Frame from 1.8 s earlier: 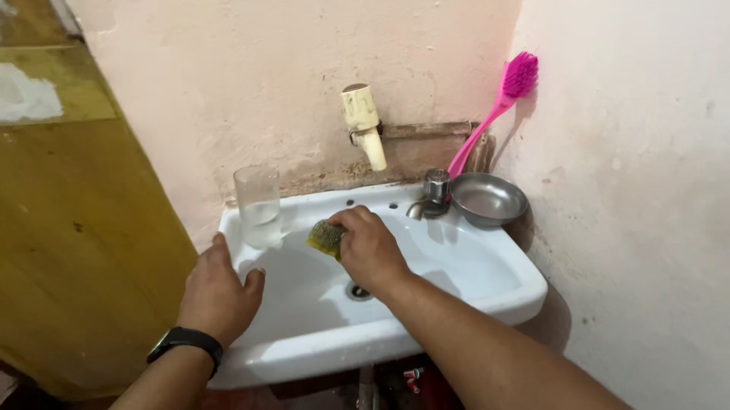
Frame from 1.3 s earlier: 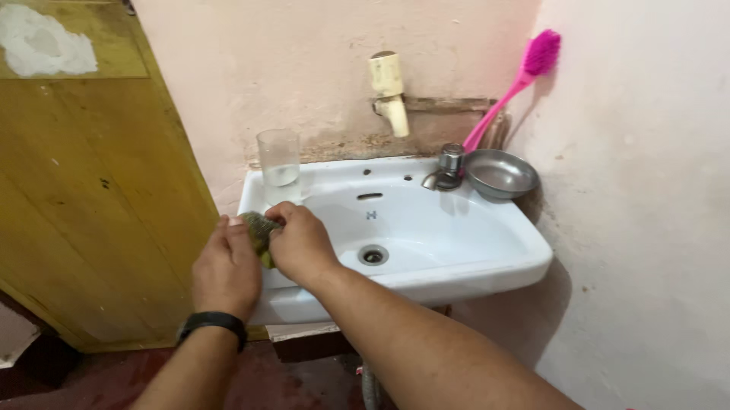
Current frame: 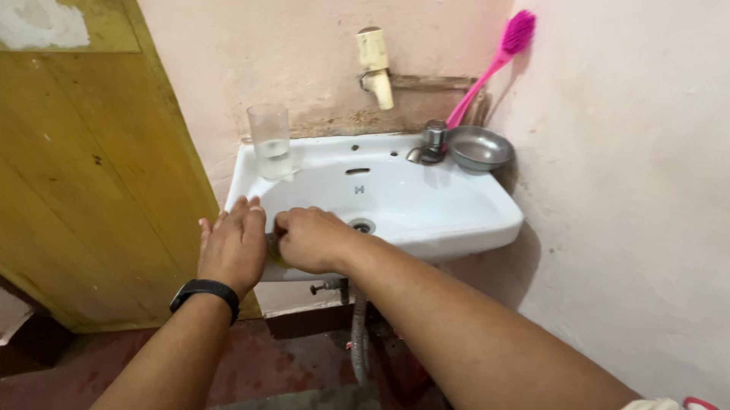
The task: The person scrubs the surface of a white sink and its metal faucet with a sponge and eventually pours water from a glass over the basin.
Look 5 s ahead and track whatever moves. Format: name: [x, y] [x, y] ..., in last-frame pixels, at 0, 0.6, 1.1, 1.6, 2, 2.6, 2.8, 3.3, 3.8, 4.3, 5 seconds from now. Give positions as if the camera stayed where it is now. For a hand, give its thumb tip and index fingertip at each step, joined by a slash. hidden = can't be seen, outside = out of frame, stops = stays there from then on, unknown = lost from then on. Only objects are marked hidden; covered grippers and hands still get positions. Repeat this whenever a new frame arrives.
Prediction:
yellow-green scrub sponge: [273, 247] [324, 242] [359, 236] [429, 224] [459, 219] [473, 207] [467, 203] [464, 194] [452, 188] [419, 188] [377, 171]
left hand: [251, 207]/[253, 194] [298, 226]/[290, 224] [329, 233]/[320, 224] [389, 226]/[374, 217] [400, 223]/[384, 215] [403, 221]/[389, 236] [401, 222]/[387, 233] [402, 226]/[381, 218] [380, 231]/[360, 208] [365, 233]/[347, 198] [365, 222]/[343, 190]
right hand: [279, 245]/[275, 240] [335, 243]/[331, 235] [366, 234]/[363, 228] [445, 224]/[433, 211] [462, 233]/[454, 219] [483, 223]/[467, 222] [475, 218]/[464, 225] [445, 219]/[447, 212] [421, 217]/[432, 206] [394, 223]/[404, 194] [372, 198]/[383, 160]

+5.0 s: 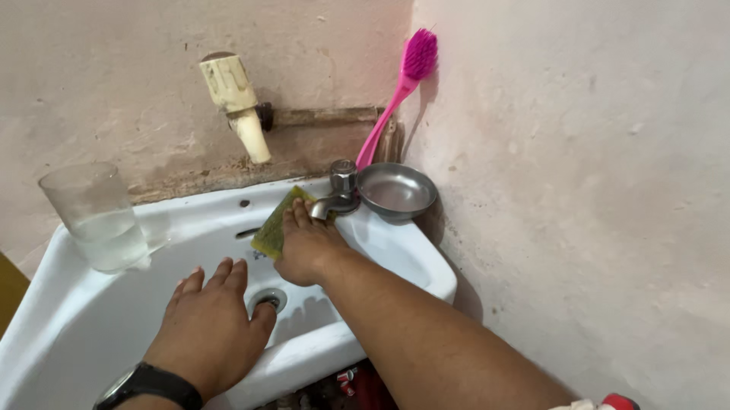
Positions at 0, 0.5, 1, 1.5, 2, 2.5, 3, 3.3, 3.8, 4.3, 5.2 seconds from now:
yellow-green scrub sponge: [283, 224] [263, 228] [281, 218] [248, 235] [231, 232] [233, 230] [228, 234] [204, 258] [190, 359] [119, 357] [89, 376]
left hand: [264, 307]/[234, 263] [255, 312]/[232, 261] [238, 316]/[215, 263] [224, 318]/[205, 262] [171, 329]/[154, 276] [166, 329]/[152, 276] [165, 330]/[149, 278] [153, 325]/[133, 284] [130, 318]/[125, 307] [76, 321]/[94, 307] outside/[16, 292]
right hand: [280, 261]/[291, 207] [275, 267]/[266, 212] [275, 259]/[293, 199] [246, 282]/[247, 217] [235, 277]/[228, 214] [231, 276]/[233, 211] [234, 273]/[229, 215] [213, 289]/[228, 224] [164, 344]/[164, 324] [124, 366]/[100, 328] [89, 364]/[46, 354]

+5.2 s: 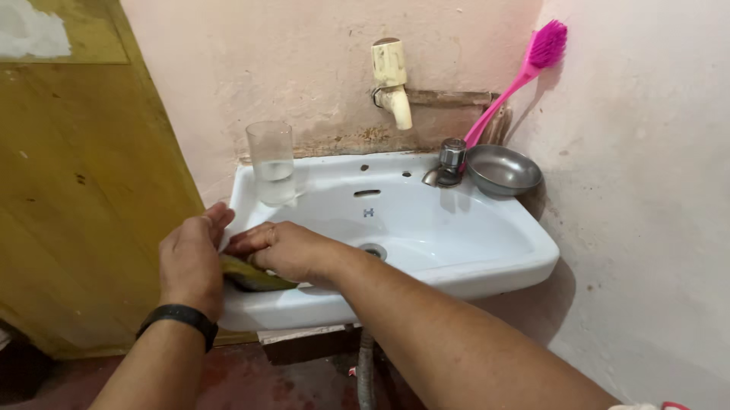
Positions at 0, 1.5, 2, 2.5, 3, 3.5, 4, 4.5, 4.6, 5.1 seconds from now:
yellow-green scrub sponge: [253, 274] [331, 285] [365, 279] [396, 273] [414, 266] [439, 260] [467, 258] [489, 251] [492, 247] [496, 242]
left hand: [199, 218]/[220, 204] [307, 266]/[295, 242] [369, 259]/[346, 236] [384, 260]/[353, 235] [403, 255]/[373, 234] [427, 254]/[394, 230] [451, 256]/[416, 230] stops
right hand: [256, 264]/[228, 253] [343, 273]/[342, 272] [388, 266]/[387, 267] [414, 263]/[406, 258] [429, 258]/[421, 243] [458, 258]/[448, 240] [485, 259]/[472, 238] [499, 259]/[487, 239] [502, 254]/[493, 235] [510, 251]/[490, 237]

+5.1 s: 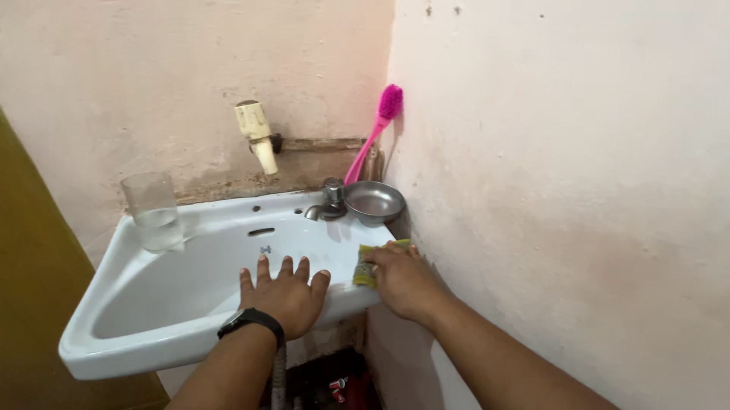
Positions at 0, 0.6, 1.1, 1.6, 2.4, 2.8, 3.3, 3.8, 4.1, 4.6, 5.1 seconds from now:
yellow-green scrub sponge: [371, 263] [373, 256] [370, 251] [366, 244] [350, 249] [334, 285] [329, 263] [325, 243] [333, 257] [328, 251] [318, 267]
left hand: [322, 276]/[301, 259] [314, 276]/[297, 255] [313, 271]/[296, 249] [312, 268]/[295, 248] [312, 274]/[294, 249] [309, 276]/[293, 253] [305, 275]/[292, 268] [309, 274]/[297, 267] stops
right hand: [379, 270]/[368, 259] [378, 258]/[375, 259] [375, 252]/[372, 247] [366, 257]/[372, 258] [332, 280]/[347, 266] [336, 293]/[350, 292] [331, 291]/[341, 277] [320, 286]/[333, 249] [322, 290]/[333, 272] [321, 282]/[334, 270] [322, 289]/[334, 288]

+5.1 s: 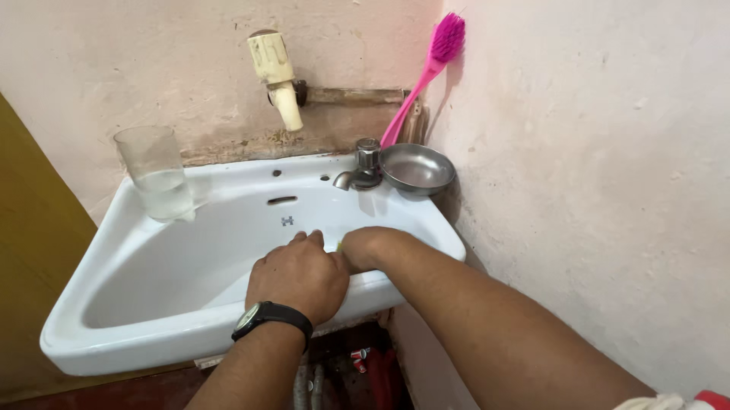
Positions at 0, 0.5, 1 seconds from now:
yellow-green scrub sponge: [340, 246] [348, 213] hidden
right hand: [344, 271]/[358, 269] [347, 271]/[354, 241] [345, 271]/[356, 266]

